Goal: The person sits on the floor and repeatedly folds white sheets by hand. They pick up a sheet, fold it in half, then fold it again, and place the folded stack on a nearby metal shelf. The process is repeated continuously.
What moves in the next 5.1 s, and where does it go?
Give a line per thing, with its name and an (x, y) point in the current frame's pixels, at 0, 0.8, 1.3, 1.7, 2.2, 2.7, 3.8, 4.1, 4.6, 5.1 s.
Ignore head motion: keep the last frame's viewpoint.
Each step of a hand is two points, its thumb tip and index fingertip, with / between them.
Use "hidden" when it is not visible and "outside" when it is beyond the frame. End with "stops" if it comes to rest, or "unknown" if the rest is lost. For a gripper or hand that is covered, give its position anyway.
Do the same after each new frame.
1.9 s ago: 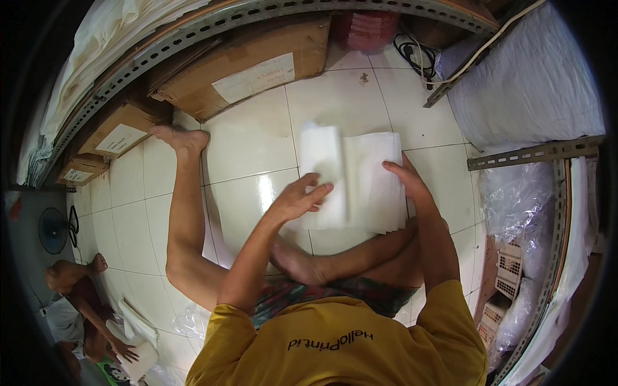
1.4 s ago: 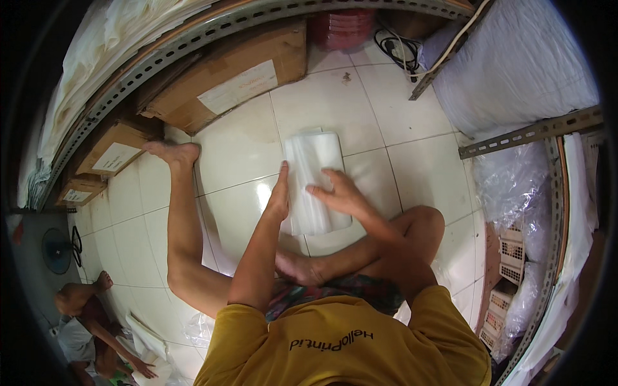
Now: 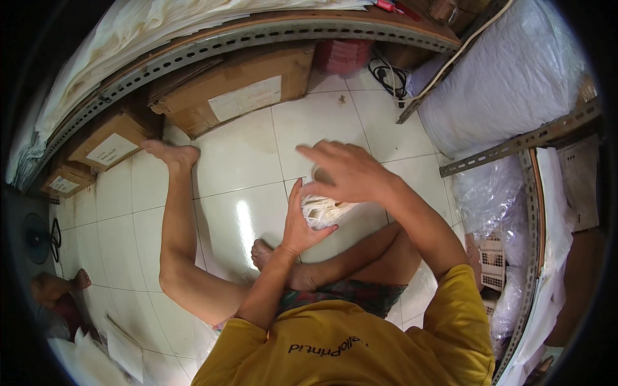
stack of white sheets: (326, 207) (329, 217) (318, 208) (329, 216) (339, 202) (336, 207) (347, 203) (348, 200) (354, 185) (354, 192)
left hand: (335, 228)/(306, 185) (330, 238)/(314, 194) (321, 233)/(308, 189) (327, 239)/(316, 194) (327, 238)/(315, 196) (328, 239)/(321, 196) (330, 239)/(326, 199) (331, 235)/(330, 197) (331, 231)/(330, 193) (334, 230)/(327, 195)
right hand: (313, 194)/(307, 151) (301, 220)/(303, 177) (309, 213)/(315, 170) (309, 207)/(315, 166) (344, 165)/(339, 154) (346, 187)/(344, 179) (349, 185)/(340, 172) (351, 178)/(344, 164) (363, 154)/(362, 117) (355, 145)/(368, 108)

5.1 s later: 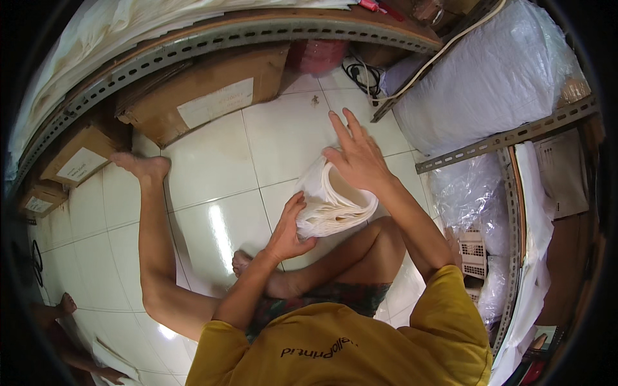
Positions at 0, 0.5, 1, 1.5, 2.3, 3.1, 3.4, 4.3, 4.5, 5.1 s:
stack of white sheets: (334, 200) (328, 195) (325, 197) (318, 186) (288, 187) (235, 177) (292, 154) (294, 178) (295, 175) (269, 159)
left hand: (314, 237)/(306, 203) (313, 241)/(306, 212) (322, 240)/(312, 214) (315, 228)/(310, 215) (259, 170)/(272, 164) (244, 236)/(249, 212) (230, 221)/(244, 204) (249, 211)/(243, 209) (250, 222)/(233, 208) (205, 203)/(210, 209)
right hand: (334, 152)/(347, 113) (350, 187)/(374, 163) (356, 186)/(359, 176) (325, 253)/(337, 229) (311, 206)/(275, 196) (369, 121)/outside (411, 128)/(405, 44) (343, 201)/(358, 177) (322, 217)/(333, 193) (322, 195)/(348, 169)

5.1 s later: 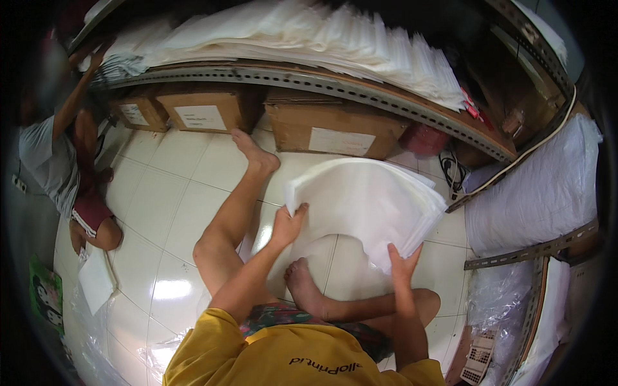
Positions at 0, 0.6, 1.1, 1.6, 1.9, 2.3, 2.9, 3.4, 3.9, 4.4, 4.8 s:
stack of white sheets: (367, 198) (202, 90) (207, 27) (244, 31) (234, 47) hidden hidden hidden hidden hidden hidden
stack of white sheets: hidden hidden hidden hidden hidden (172, 375) (172, 375) (184, 385) (193, 364) (231, 309) (240, 310)
pile of folded white sheets: hidden hidden hidden hidden hidden outside outside outside outside (204, 332) (216, 332)
clear plastic wrapper: hidden hidden hidden hidden hidden (178, 382) (178, 382) outside (193, 375) (222, 312) (234, 314)
crumpled clear plastic bag: (192, 338) (192, 338) (192, 338) (192, 338) (192, 338) (192, 338) outside outside (247, 361) stops
left hand: (305, 203)/(304, 211) (133, 80)/(134, 82) (154, 27)/(153, 32) (194, 23)/(191, 17) (193, 25)/(181, 19) (211, 310)/(187, 314) (272, 354)/(247, 351) outside (207, 369)/(202, 363) (271, 257)/(261, 261) (257, 255)/(257, 260)
right hand: (391, 244)/(417, 234) (253, 76)/(272, 61) outside/(236, 4) outside (255, 16)/(263, 16) outside (203, 269)/(198, 266) (186, 341)/(178, 323) (206, 292)/(193, 289) (297, 276)/(285, 277) (297, 265)/(287, 257)

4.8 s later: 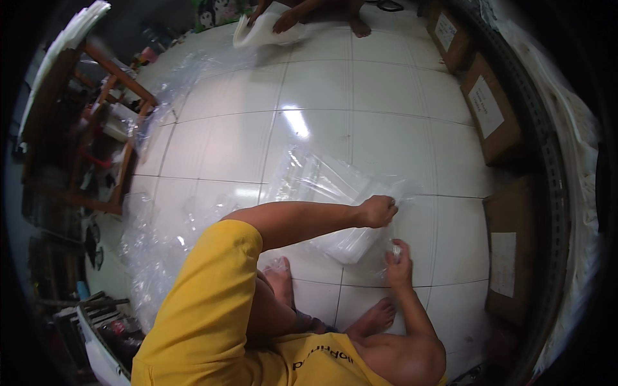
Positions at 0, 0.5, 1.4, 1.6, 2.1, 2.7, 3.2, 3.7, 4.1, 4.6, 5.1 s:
stack of white sheets: (338, 207) (412, 253) (381, 232) (394, 238) (403, 230) (404, 229) (404, 229) (398, 227) (398, 226) (403, 224) (420, 248)
pile of folded white sheets: (307, 188) (385, 220) (351, 209) (365, 214) (377, 199) (370, 191) (370, 191) (360, 180) stops
clear plastic wrapper: (333, 203) (412, 244) (378, 227) (368, 219) (279, 127) (230, 170) (250, 208) stops
left hand: (393, 210)/(386, 210) (420, 220)/(418, 230) (315, 184)/(316, 190) (316, 160)/(317, 172) (225, 54)/(218, 61) (183, 96)/(171, 87) (381, 234)/(386, 231) (332, 190)/(338, 180) (375, 219)/(365, 200) (399, 254)/(396, 247) (381, 243)/(381, 227)
right hand: (390, 253)/(395, 240) (386, 244)/(401, 226) (405, 252)/(428, 249) (424, 255)/(439, 247) (441, 258)/(460, 250) (413, 246)/(436, 228) (412, 256)/(424, 242) (415, 265)/(426, 242) (421, 258)/(432, 241) (404, 231)/(401, 232) (446, 257)/(445, 255)

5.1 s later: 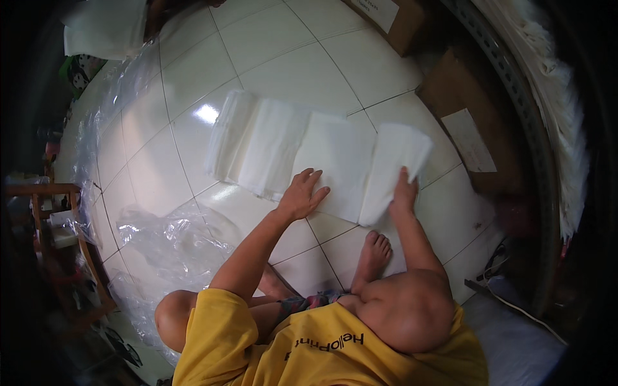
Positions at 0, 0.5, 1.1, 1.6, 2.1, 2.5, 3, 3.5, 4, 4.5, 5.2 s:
stack of white sheets: (372, 172) (401, 148) (332, 167) (392, 91) (502, 89) (478, 125) (428, 184) (423, 200) (399, 196) (397, 199) (397, 202)
left hand: (328, 190)/(320, 174) (250, 98)/(254, 100) (168, 206)/(185, 171) (315, 167)/(285, 23) (328, 113)/(323, 80) (323, 129)/(381, 111) (354, 164)/(361, 163) (365, 180)/(362, 170) (364, 178)/(355, 176) (372, 192)/(367, 186) (373, 197)/(368, 191)
right hand: (403, 167)/(401, 165) (455, 107)/(458, 104) (353, 148)/(348, 129) (499, 64)/(479, 33) unknown

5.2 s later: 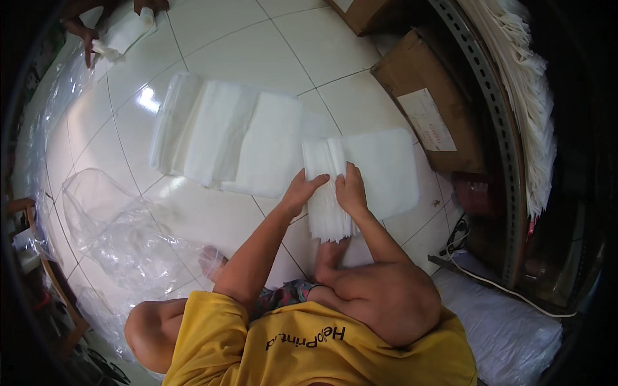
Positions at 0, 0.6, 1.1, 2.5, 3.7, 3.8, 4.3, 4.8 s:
stack of white sheets: (352, 180) (365, 183) (402, 185) (429, 119) (374, 149) (369, 147) (371, 145) (377, 148)
left hand: (327, 176)/(322, 170) (342, 163)/(357, 172) (391, 183)/(394, 176) (289, 138)/(315, 125) (312, 149)/(304, 128) (319, 151)/(306, 123) (315, 154)/(305, 130) (319, 158)/(306, 126)
right hand: (338, 176)/(343, 164) (343, 184)/(367, 154) (394, 183)/(405, 168) (557, 140)/(540, 87) (408, 198)/(431, 177) (398, 190)/(426, 173) (406, 186)/(417, 176) (405, 192)/(415, 181)

